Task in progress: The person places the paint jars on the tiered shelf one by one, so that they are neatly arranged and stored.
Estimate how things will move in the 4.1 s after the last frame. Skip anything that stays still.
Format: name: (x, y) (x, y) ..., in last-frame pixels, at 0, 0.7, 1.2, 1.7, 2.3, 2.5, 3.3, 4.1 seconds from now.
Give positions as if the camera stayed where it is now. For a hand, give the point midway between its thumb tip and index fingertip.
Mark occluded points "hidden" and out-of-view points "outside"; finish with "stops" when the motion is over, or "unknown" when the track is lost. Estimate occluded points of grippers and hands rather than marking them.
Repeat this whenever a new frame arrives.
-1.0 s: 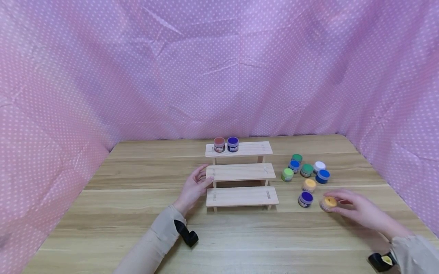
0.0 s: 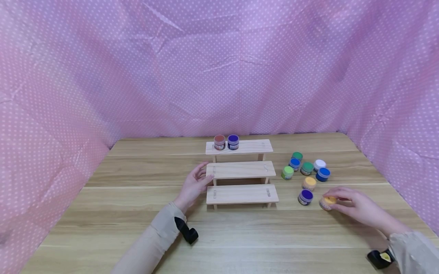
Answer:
yellow paint jar: (328, 202) (331, 192) (324, 182) (317, 175) (312, 161) (308, 158) (285, 150) (267, 147)
right hand: (329, 203) (333, 193) (324, 184) (316, 175) (312, 160) (309, 158) (286, 149) (265, 146)

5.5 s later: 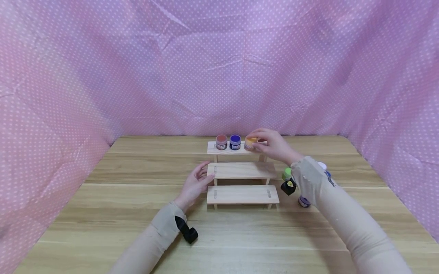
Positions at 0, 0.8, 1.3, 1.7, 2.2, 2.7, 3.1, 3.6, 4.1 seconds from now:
right hand: (248, 142) (247, 142) (246, 140) (245, 140) (246, 138) (253, 138) (261, 141) (275, 148) (294, 162)

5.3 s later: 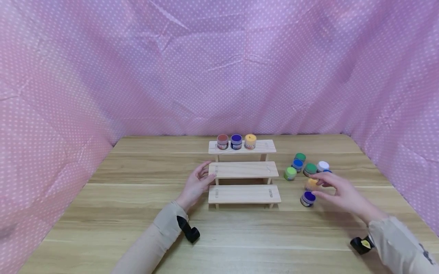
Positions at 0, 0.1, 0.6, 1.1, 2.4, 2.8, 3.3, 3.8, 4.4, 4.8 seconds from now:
purple paint jar: (308, 199) (308, 199) (308, 199) (308, 199) (306, 197) (307, 197) (308, 196) (309, 193) (308, 183) (300, 176)
right hand: (313, 187) (312, 189) (311, 194) (309, 197) (306, 200) (307, 199) (308, 198) (310, 195) (309, 185) (301, 178)

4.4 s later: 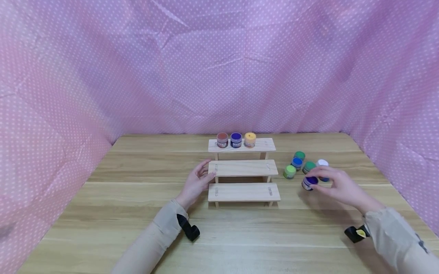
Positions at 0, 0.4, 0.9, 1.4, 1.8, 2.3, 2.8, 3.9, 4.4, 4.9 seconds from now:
purple paint jar: (309, 183) (302, 176) (292, 168) (284, 158) (277, 148) (269, 140) (265, 140) stops
right hand: (309, 184) (302, 178) (291, 169) (283, 158) (276, 148) (268, 139) (264, 139) (263, 139) (262, 138) (266, 143)

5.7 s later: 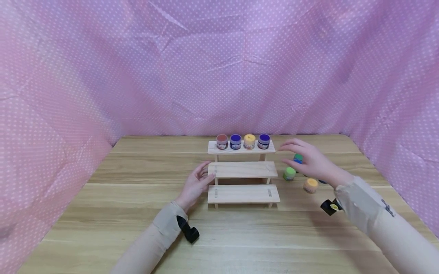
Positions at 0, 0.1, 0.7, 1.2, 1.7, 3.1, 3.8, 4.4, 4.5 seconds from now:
right hand: (282, 157) (285, 158) (306, 166) (313, 172) (313, 177) (308, 184) stops

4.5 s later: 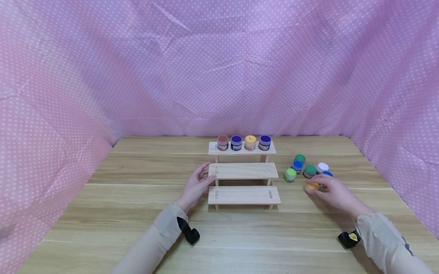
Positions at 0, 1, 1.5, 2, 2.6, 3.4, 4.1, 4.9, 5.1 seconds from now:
yellow paint jar: (311, 186) (308, 179) (302, 175) (295, 170) (285, 164) (268, 158) (247, 157) (228, 163) (225, 165)
right hand: (308, 188) (306, 180) (300, 176) (292, 169) (281, 163) (264, 158) (242, 158) (221, 164) (219, 166)

